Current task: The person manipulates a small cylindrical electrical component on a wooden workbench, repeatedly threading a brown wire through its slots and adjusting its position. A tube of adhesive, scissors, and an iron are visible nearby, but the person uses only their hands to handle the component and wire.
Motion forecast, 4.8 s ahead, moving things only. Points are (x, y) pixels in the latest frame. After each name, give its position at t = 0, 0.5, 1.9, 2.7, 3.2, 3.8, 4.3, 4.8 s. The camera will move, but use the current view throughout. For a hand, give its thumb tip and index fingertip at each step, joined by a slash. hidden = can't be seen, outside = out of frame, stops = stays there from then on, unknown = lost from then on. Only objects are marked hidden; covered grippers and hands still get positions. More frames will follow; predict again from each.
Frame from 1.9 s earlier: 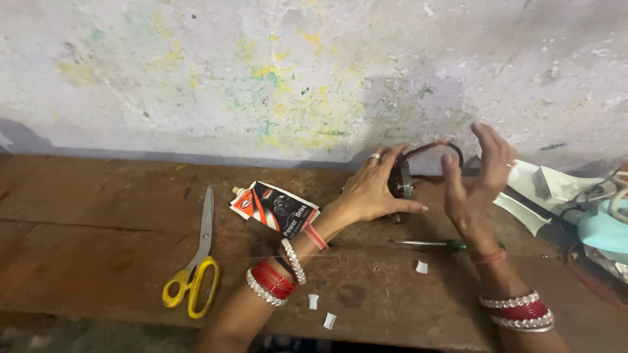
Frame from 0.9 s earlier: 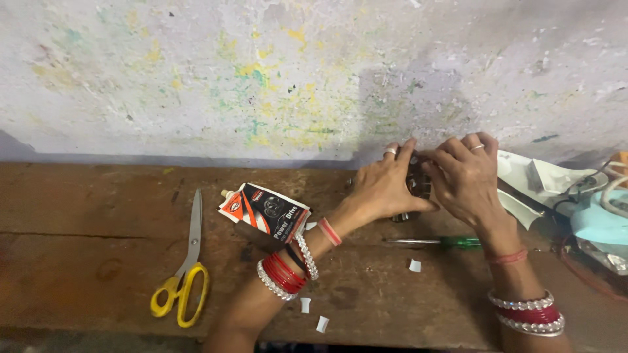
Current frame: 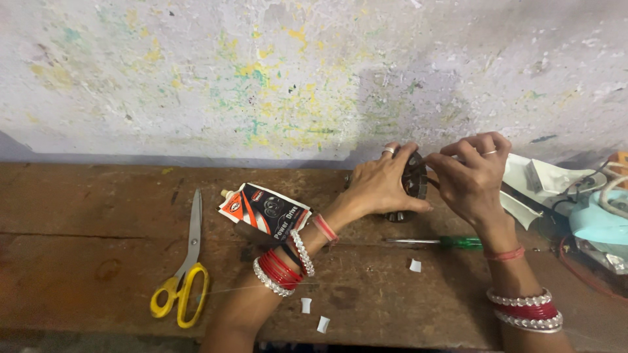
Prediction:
round black motor stator: (410, 180) (410, 182) (395, 178) (394, 179) stops
brown copper wire coil: (430, 175) (420, 168) (418, 177) (413, 178) (423, 185) (428, 178) (415, 188) (421, 194)
left hand: (425, 212)/(411, 141) (426, 212)/(412, 142) (405, 211)/(406, 142) (404, 215)/(407, 146) stops
right hand: (430, 166)/(427, 160) (426, 168)/(419, 163) (425, 157)/(428, 156) (420, 166)/(420, 162) (434, 157)/(433, 158) (435, 158)/(436, 155) (408, 178)/(412, 164) (425, 166)/(424, 167)

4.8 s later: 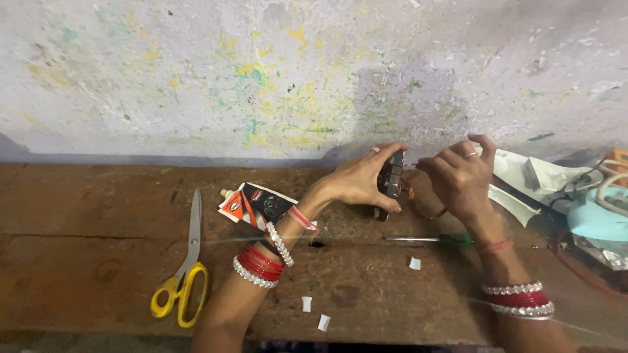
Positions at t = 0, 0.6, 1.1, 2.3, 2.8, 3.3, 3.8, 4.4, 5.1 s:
round black motor stator: (391, 180) (381, 177) (378, 176) (381, 175) (384, 179) (391, 181) (387, 181) (379, 176) (386, 179)
brown copper wire coil: (417, 191) (430, 165) (417, 148) (432, 148) (405, 159) (407, 169) (416, 167) (434, 152) (423, 151)
left hand: (396, 213)/(405, 144) (393, 205)/(389, 139) (389, 205)/(384, 140) (389, 197)/(391, 138) (392, 210)/(394, 144) (399, 217)/(398, 145) (396, 214)/(398, 146) (391, 203)/(384, 137) (398, 211)/(396, 141)
right hand: (421, 164)/(420, 165) (444, 157)/(446, 143) (391, 179)/(396, 164) (447, 164)/(449, 154) (412, 169)/(410, 142) (405, 168)/(406, 160) (429, 161)/(427, 162) (453, 147)/(453, 139) (426, 167)/(418, 164)

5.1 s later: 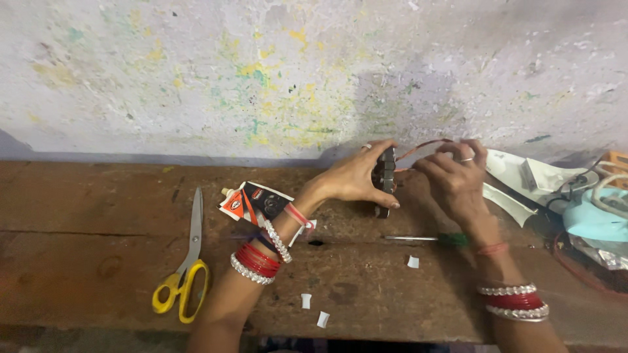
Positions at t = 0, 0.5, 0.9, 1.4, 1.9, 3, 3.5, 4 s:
round black motor stator: (386, 177) (382, 178) (385, 179) (379, 176) (393, 187) (378, 179) (368, 177) (371, 179)
brown copper wire coil: (422, 150) (409, 158) (405, 160) (399, 179) (414, 180) (403, 185) (390, 179) (392, 180)
left hand: (397, 209)/(396, 139) (388, 211)/(391, 141) (392, 213)/(394, 140) (383, 209)/(383, 135) (391, 219)/(402, 157) (390, 199)/(382, 144) (381, 202)/(362, 136) (382, 201)/(367, 141)
right hand: (426, 166)/(417, 163) (418, 160)/(421, 143) (409, 168)/(407, 146) (403, 175)/(400, 169) (413, 183)/(413, 175) (406, 172)/(406, 168) (392, 163)/(388, 159) (389, 154)/(385, 151)

